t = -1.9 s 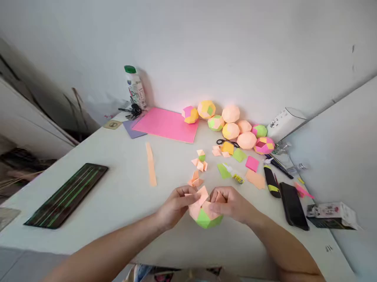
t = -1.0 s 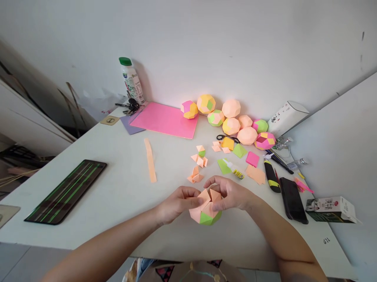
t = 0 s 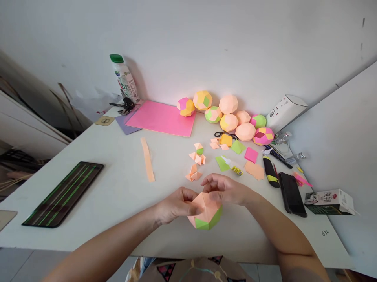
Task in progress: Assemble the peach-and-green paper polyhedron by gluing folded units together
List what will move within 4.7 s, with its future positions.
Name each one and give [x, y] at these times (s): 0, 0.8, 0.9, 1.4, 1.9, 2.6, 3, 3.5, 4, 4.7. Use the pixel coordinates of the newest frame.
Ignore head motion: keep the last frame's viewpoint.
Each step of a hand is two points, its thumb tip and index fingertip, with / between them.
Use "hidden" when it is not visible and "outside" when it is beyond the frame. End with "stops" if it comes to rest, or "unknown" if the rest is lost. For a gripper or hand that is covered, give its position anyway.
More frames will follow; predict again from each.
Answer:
peach-and-green paper polyhedron: [205, 211] [204, 202] [202, 203] [203, 207] [205, 212] [203, 212] stops
left hand: [203, 211]/[205, 212] [194, 204]/[192, 205] [192, 206]/[192, 206] [193, 209]/[194, 209] [194, 217]/[203, 211] [204, 206]/[199, 210] [204, 204]/[198, 209] [205, 206]/[204, 211] [205, 207]/[205, 210] [204, 206]/[199, 211]
right hand: [208, 197]/[202, 186] [213, 187]/[205, 181] [214, 192]/[205, 183] [212, 193]/[210, 189] [214, 200]/[211, 191] [209, 205]/[204, 197] [209, 205]/[203, 197] [208, 208]/[201, 200] [209, 210]/[201, 201] [206, 208]/[200, 200]

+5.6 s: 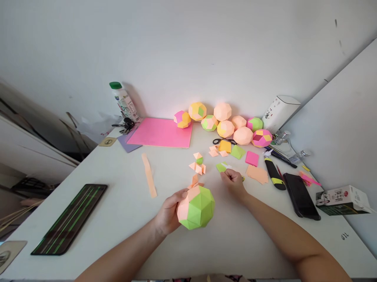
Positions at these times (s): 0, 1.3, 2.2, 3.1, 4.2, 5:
peach-and-green paper polyhedron: [196, 208] [190, 194] [189, 195] [191, 197] [196, 203] [209, 195]
left hand: [189, 192]/[197, 193] [184, 183]/[191, 180] [184, 183]/[189, 180] [187, 184]/[193, 181] [195, 188]/[201, 189] [215, 183]/[214, 190]
right hand: [221, 173]/[233, 180] [221, 171]/[233, 177] [218, 183]/[230, 182] [216, 178]/[226, 177] [214, 179]/[222, 178] [216, 181]/[211, 173]

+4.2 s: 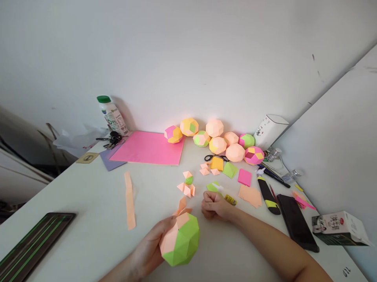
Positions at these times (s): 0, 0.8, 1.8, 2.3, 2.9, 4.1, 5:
peach-and-green paper polyhedron: [180, 239] [192, 236] [198, 219] [199, 224] [201, 237] stops
left hand: [180, 218]/[187, 219] [199, 220]/[198, 226] [198, 208]/[188, 215] [201, 212]/[189, 215] [197, 217]/[190, 225] [199, 223]/[195, 230] [200, 224]/[180, 232]
right hand: [202, 206]/[212, 202] [200, 218]/[196, 206] [206, 212]/[199, 200] [203, 210]/[197, 203] [207, 227]/[201, 213] [206, 223]/[205, 210] [202, 226]/[199, 212]

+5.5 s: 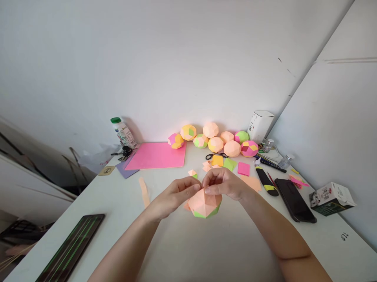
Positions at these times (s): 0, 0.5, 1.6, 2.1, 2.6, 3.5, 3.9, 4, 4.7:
peach-and-green paper polyhedron: [204, 202] [204, 194] [201, 198] [201, 190] [205, 197] [204, 193] [207, 198] stops
left hand: [201, 184]/[202, 193] [198, 194]/[200, 175] [188, 176]/[197, 174] [184, 181]/[188, 175] [189, 196]/[194, 191] [190, 204]/[195, 190] [191, 205]/[196, 191] [192, 205]/[197, 191] [194, 208]/[204, 197]
right hand: [204, 192]/[205, 186] [207, 186]/[203, 181] [209, 186]/[206, 182] [208, 192]/[204, 193] [213, 214]/[205, 214] [221, 208]/[214, 202] [222, 192]/[231, 202] [222, 191]/[230, 200] [218, 200]/[227, 207]

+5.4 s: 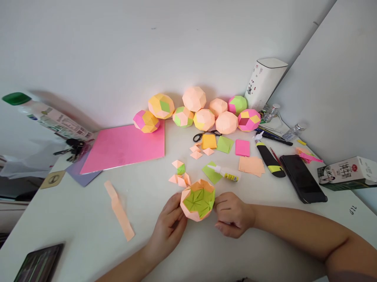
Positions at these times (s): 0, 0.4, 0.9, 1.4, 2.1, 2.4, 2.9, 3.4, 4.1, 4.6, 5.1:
peach-and-green paper polyhedron: [198, 200] [198, 201] [198, 198] [197, 198] [197, 198] [197, 198] [199, 193] [199, 193] [203, 199] [204, 197] [198, 214]
left hand: [188, 212]/[196, 216] [188, 212]/[197, 215] [189, 213]/[197, 217] [189, 214]/[191, 224] [189, 214]/[193, 221] [189, 214]/[193, 221] [188, 213]/[199, 204] [189, 214]/[194, 217] [189, 215]/[202, 212] [175, 199]/[181, 189] [178, 217]/[204, 198]
right hand: [217, 225]/[232, 226] [216, 225]/[232, 226] [213, 220]/[225, 224] [211, 219]/[225, 222] [211, 218]/[224, 222] [211, 218]/[225, 222] [211, 217]/[228, 219] [211, 218]/[227, 220] [207, 222]/[207, 200] [208, 215]/[208, 215] [204, 227]/[198, 230]

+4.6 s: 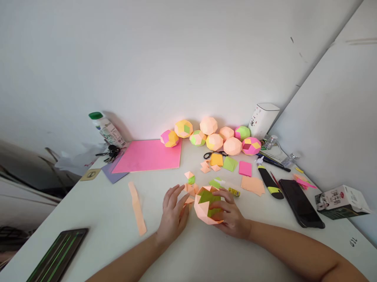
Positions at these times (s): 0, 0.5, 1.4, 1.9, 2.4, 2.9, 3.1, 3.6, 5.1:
peach-and-green paper polyhedron: [209, 205] [202, 220] [200, 225] [199, 224] [197, 228] [196, 231] stops
small glue bottle with yellow label: [231, 190] [231, 190] [231, 184] [216, 203] [208, 210] [205, 216] stops
left hand: [184, 203]/[191, 194] [189, 213]/[209, 204] [186, 206]/[206, 214] [185, 203]/[206, 209] [185, 205]/[205, 211] [185, 208]/[205, 217] stops
right hand: [212, 219]/[212, 220] [208, 229]/[203, 232] [228, 189]/[230, 179] [215, 209]/[212, 189] [207, 216]/[204, 196] [203, 225]/[200, 203] [202, 226]/[200, 203] [200, 227]/[203, 205] [198, 229]/[202, 208]

